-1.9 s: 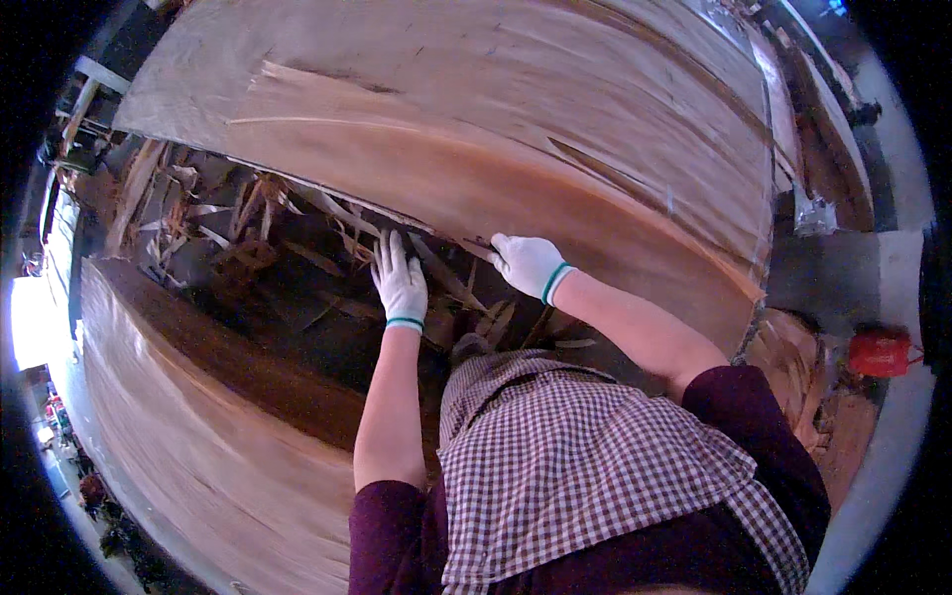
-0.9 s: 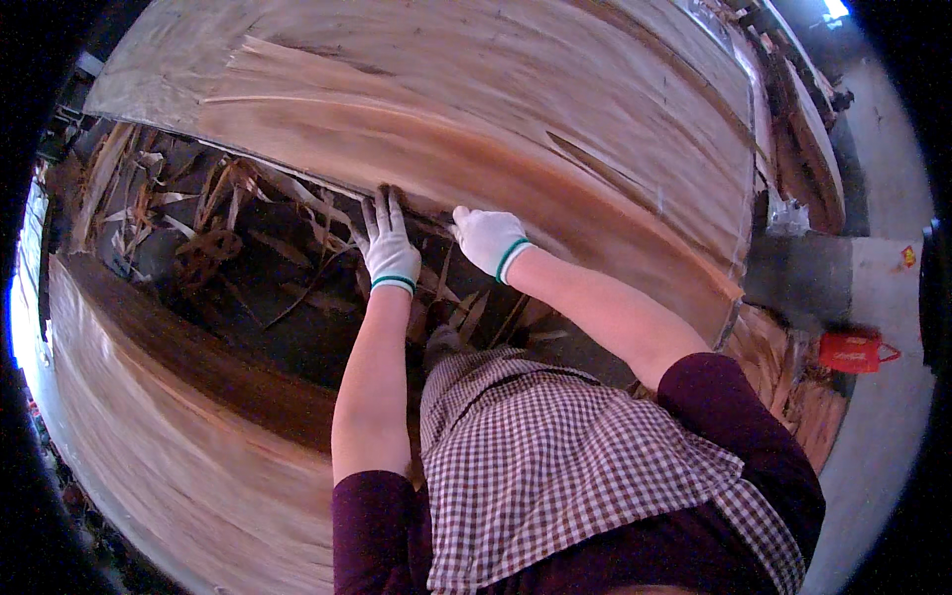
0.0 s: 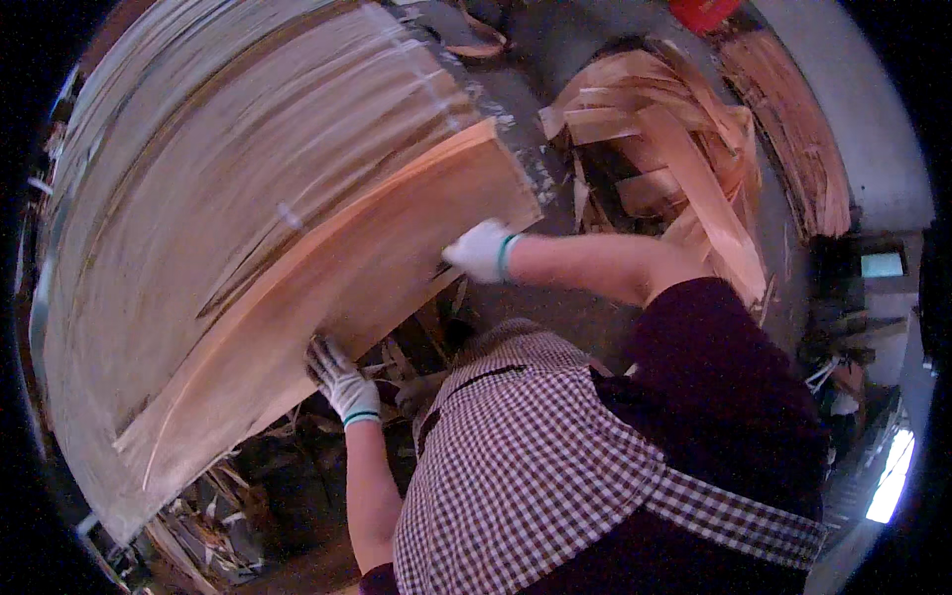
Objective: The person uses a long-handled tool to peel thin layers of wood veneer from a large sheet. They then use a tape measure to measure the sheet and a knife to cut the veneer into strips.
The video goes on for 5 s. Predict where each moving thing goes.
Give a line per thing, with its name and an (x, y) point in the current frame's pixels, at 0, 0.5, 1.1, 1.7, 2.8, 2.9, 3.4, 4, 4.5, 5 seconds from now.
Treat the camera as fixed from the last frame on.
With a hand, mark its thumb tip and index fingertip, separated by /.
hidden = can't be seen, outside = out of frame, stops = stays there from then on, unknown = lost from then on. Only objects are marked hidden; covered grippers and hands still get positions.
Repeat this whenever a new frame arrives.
dark utility knife: (449, 262) (490, 198) (415, 236) (203, 396) (200, 405) (199, 404) (262, 335) (354, 264) (376, 250) (363, 264)
thin veneer sliver: (390, 326) (375, 324) (318, 463) (285, 506) stops
left hand: (359, 366)/(325, 337) (324, 378)/(318, 348) (357, 512)/(344, 502) (264, 461)/(254, 455) (217, 465)/(199, 464) (214, 448)/(191, 449) (224, 431)/(198, 416) (242, 395)/(215, 377) (254, 382)/(226, 363) (255, 402)/(227, 380)
right hand: (472, 264)/(466, 258) (490, 209)/(492, 197) (417, 247)/(419, 235) (207, 398)/(205, 386) (205, 401)/(206, 393) (204, 402)/(205, 394) (267, 343)/(275, 333) (361, 292)/(368, 280) (381, 279)/(390, 264) (373, 285)/(377, 274)

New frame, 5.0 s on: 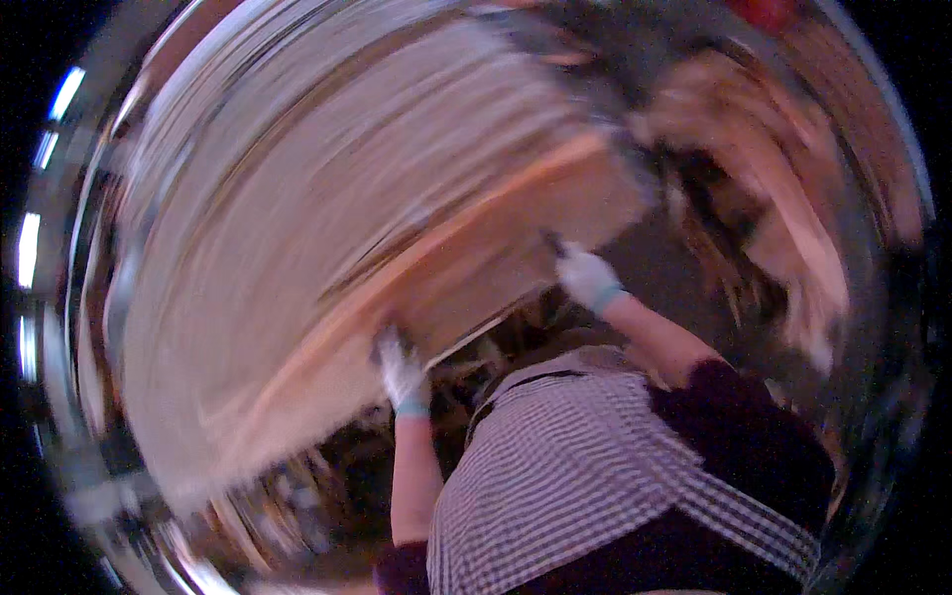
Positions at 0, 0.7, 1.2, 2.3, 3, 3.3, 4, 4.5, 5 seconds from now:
dark utility knife: (555, 245) (327, 366) (321, 388) (711, 153) (579, 193) (583, 189) (590, 189) (352, 111) (160, 66)
wide orange veneer strip: (372, 286) (372, 286) (372, 286) (438, 274) (337, 304) (339, 484) (393, 432) hidden hidden
left hand: (417, 352)/(392, 328) (330, 401)/(302, 413) (334, 394)/(293, 398) (447, 289)/(412, 270) (276, 379)/(270, 372) (414, 547)/(417, 545) (418, 435)/(421, 427) (313, 392)/(315, 379) (308, 288)/(305, 278)
right hand: (563, 264)/(564, 257) (334, 364)/(331, 354) (322, 377)/(325, 371) (716, 155)/(718, 150) (574, 206)/(577, 211) (580, 201)/(584, 210) (581, 197)/(587, 206) (340, 139)/(343, 142) (147, 81)/(152, 80)

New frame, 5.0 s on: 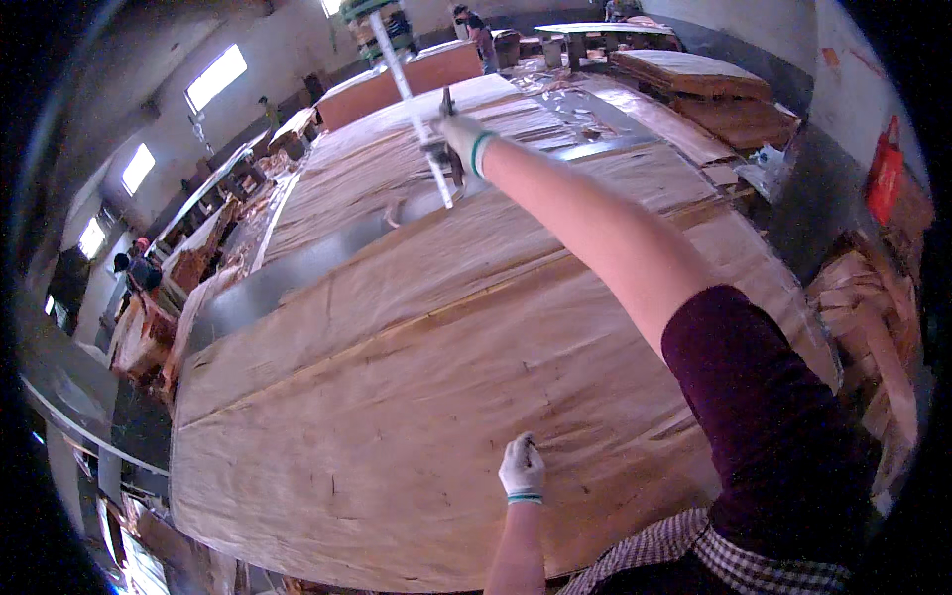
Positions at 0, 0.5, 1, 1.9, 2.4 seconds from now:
dark utility knife: (448, 116) (477, 151) (675, 453) (664, 544) (611, 575)
white tape strip: (421, 131) (445, 146) (608, 400) (628, 557) (567, 566)
left hand: (529, 447)/(529, 436) (507, 430)/(508, 423) (553, 295)/(564, 295) (552, 587)/(553, 567) (542, 580)/(530, 556)
right hand: (427, 122)/(427, 125) (453, 169)/(458, 176) (656, 482)/(640, 473) (645, 570)/(629, 567) (592, 589)/(590, 588)

